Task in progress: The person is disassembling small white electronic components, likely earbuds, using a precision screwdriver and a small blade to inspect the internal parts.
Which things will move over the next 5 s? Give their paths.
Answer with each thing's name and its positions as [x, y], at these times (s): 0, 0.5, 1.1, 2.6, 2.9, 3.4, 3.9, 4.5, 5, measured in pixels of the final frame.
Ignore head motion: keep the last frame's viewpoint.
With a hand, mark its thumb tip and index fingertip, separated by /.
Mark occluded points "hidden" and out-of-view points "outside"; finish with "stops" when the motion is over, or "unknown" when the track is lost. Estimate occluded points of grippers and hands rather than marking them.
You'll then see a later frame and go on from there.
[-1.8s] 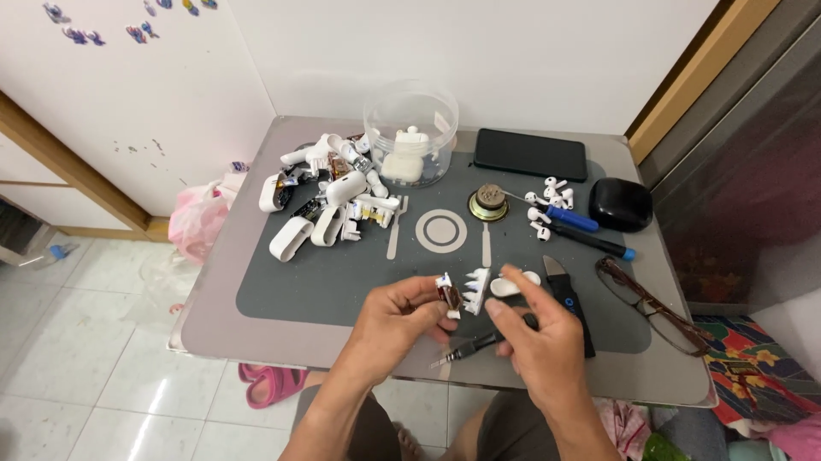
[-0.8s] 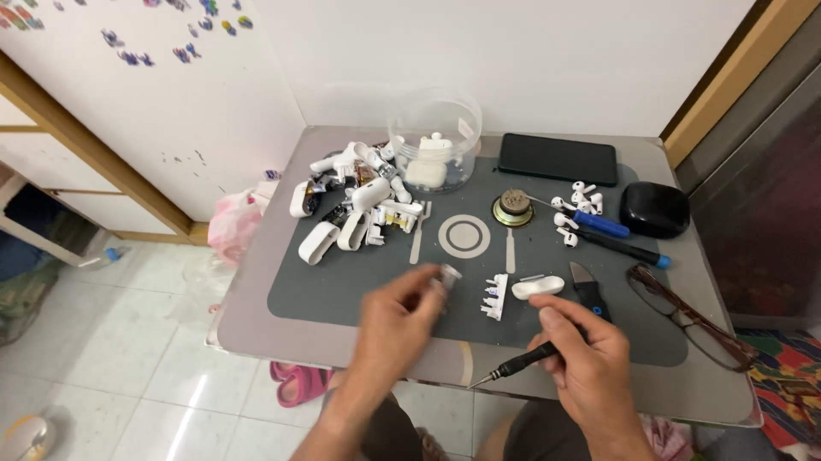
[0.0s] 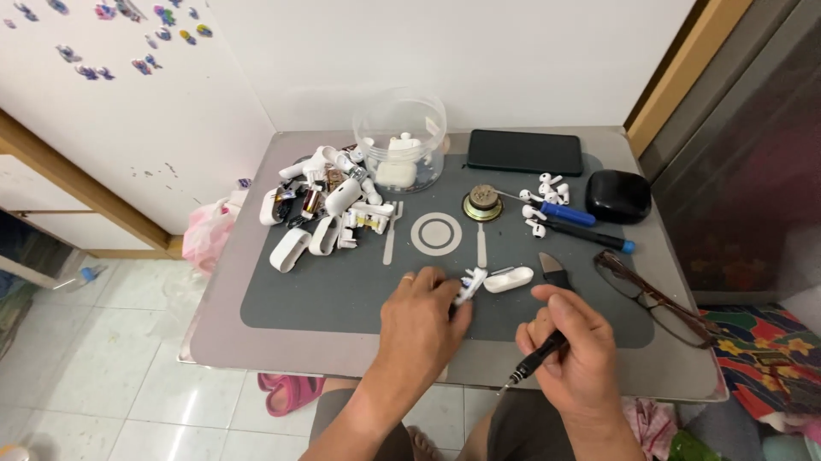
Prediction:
white pronged plastic frame: [471, 284] [433, 298] [372, 230] hidden hidden hidden hidden hidden hidden
white earbud case lid: [509, 279] [509, 279] [509, 279] [478, 295] [463, 291] [394, 294] [394, 299] hidden hidden
black precision screwdriver: [539, 356] [538, 354] [527, 320] [600, 300] [582, 303] [490, 325] [476, 337] [479, 336] [471, 337]
black-handled pry blade: [557, 277] [557, 277] [557, 277] [546, 290] [544, 296] [446, 326] [432, 337] [445, 338] [443, 341]
left hand: [463, 299]/[451, 303] [415, 310]/[417, 304] [359, 246]/[351, 263] [484, 319]/[473, 291] [456, 302]/[466, 277] [383, 249]/[426, 269] [372, 254]/[432, 283] [425, 263]/[433, 324] [402, 259]/[434, 319]
right hand: [556, 299]/[532, 290] [556, 301]/[533, 291] [557, 294]/[537, 274] [569, 305]/[585, 285] [558, 314]/[577, 295] [474, 338]/[468, 313] [459, 343]/[456, 315] [474, 354]/[463, 334] [462, 351]/[466, 340]

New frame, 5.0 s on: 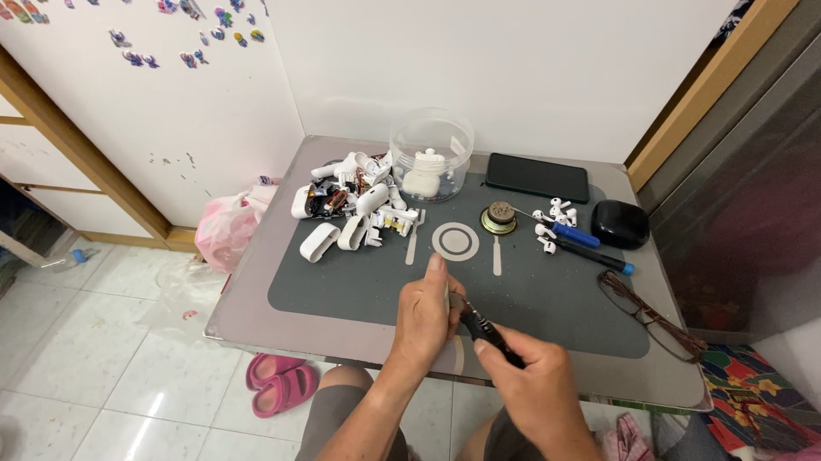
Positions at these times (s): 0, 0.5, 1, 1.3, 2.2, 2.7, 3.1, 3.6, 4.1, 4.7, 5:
white earbud case lid: hidden hidden [439, 296] [436, 301] [439, 304] [439, 301] [445, 301] [450, 309] [438, 302] stops
black precision screwdriver: [489, 334] [471, 330] [504, 344] [504, 360] [497, 364] [497, 366] [493, 358] [491, 346] [489, 357] stops
black-handled pry blade: [476, 327] [462, 324] [480, 335] [478, 346] [472, 347] [474, 347] [474, 344] [475, 332] [470, 343] stops
left hand: [438, 255]/[460, 312] [439, 251]/[465, 305] [429, 248]/[468, 294] [421, 253]/[449, 304] [421, 257]/[454, 304] [420, 255]/[455, 303] [427, 256]/[457, 305] [438, 259]/[463, 313] [416, 255]/[450, 303] stops
right hand: [481, 345]/[483, 337] [467, 343]/[463, 342] [489, 350]/[474, 362] [479, 364]/[498, 399] [472, 368]/[491, 403] [474, 367]/[492, 400] [472, 364]/[486, 393] [470, 353]/[459, 356] [469, 362]/[483, 391] [468, 361]/[472, 385] [469, 362]/[472, 384]

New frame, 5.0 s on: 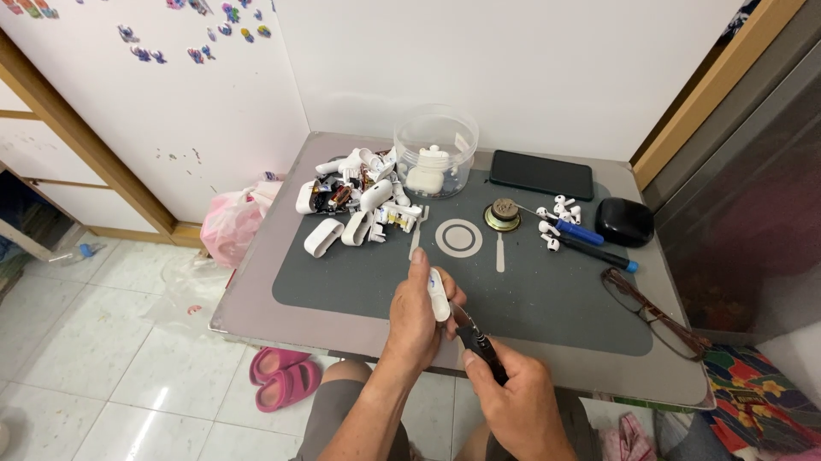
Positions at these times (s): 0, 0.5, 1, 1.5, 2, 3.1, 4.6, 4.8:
right hand: [469, 356]/[472, 379] [471, 353]/[457, 354] [471, 354]/[459, 349] [473, 352]/[461, 338] [469, 357]/[464, 373] [468, 357]/[454, 342] [471, 359]/[482, 389] [470, 361]/[466, 383]

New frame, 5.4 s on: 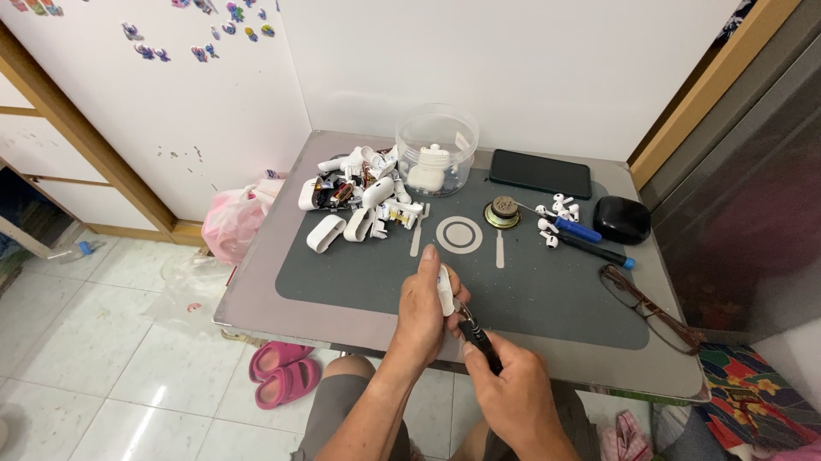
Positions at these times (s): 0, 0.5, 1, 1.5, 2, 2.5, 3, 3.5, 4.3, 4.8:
white earbud case lid: [445, 291] [448, 287] [447, 289] [436, 291] [441, 293] [441, 294] [447, 295] [455, 289] [463, 294] [454, 291]
black precision screwdriver: [485, 346] [475, 342] [469, 346] [474, 347] [479, 342] [491, 327] [486, 325] [495, 318] [499, 326] [491, 327]
black-handled pry blade: [468, 330] [463, 327] [459, 329] [463, 330] [461, 324] [470, 310] [468, 306] [476, 304] [482, 314] [474, 317]
left hand: [431, 247]/[457, 293] [438, 245]/[455, 289] [435, 249]/[454, 291] [417, 245]/[450, 293] [420, 246]/[456, 297] [430, 249]/[463, 287] [438, 251]/[460, 297] [446, 252]/[456, 313] [463, 254]/[453, 315] [446, 250]/[466, 304]
right hand: [470, 348]/[458, 355] [464, 344]/[452, 338] [461, 346]/[454, 338] [463, 346]/[459, 331] [463, 341]/[456, 344] [468, 325]/[484, 361] [470, 322]/[464, 329] [479, 320]/[501, 352] [483, 329]/[503, 365] [471, 325]/[484, 366]

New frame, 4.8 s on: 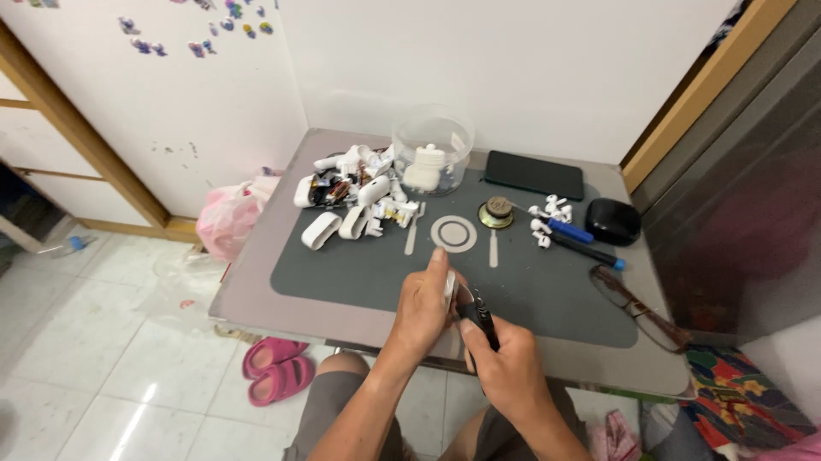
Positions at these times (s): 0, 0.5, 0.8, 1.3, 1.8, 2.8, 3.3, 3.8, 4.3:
white earbud case lid: [450, 288] [460, 290] [461, 298] [454, 290] [452, 286] [466, 243] [457, 246] [451, 233] [448, 228]
black precision screwdriver: [486, 324] [490, 326] [515, 314] [504, 320] [510, 297] [501, 259] [485, 266] [503, 262] [540, 269]
black-handled pry blade: [470, 314] [476, 315] [492, 320] [486, 313] [482, 310] [482, 270] [469, 269] [485, 258] [522, 258]
left hand: [443, 247]/[462, 301] [459, 247]/[472, 302] [470, 253]/[464, 314] [461, 241]/[484, 292] [464, 240]/[484, 291] [466, 213]/[475, 243] [462, 213]/[477, 243] [444, 203]/[471, 218] [454, 224]/[465, 210]
right hand: [467, 322]/[479, 362] [472, 327]/[484, 365] [485, 326]/[489, 350] [482, 322]/[497, 357] [483, 311]/[474, 334] [481, 266]/[478, 297] [466, 272]/[466, 303] [480, 264]/[471, 289] [503, 263]/[515, 301]

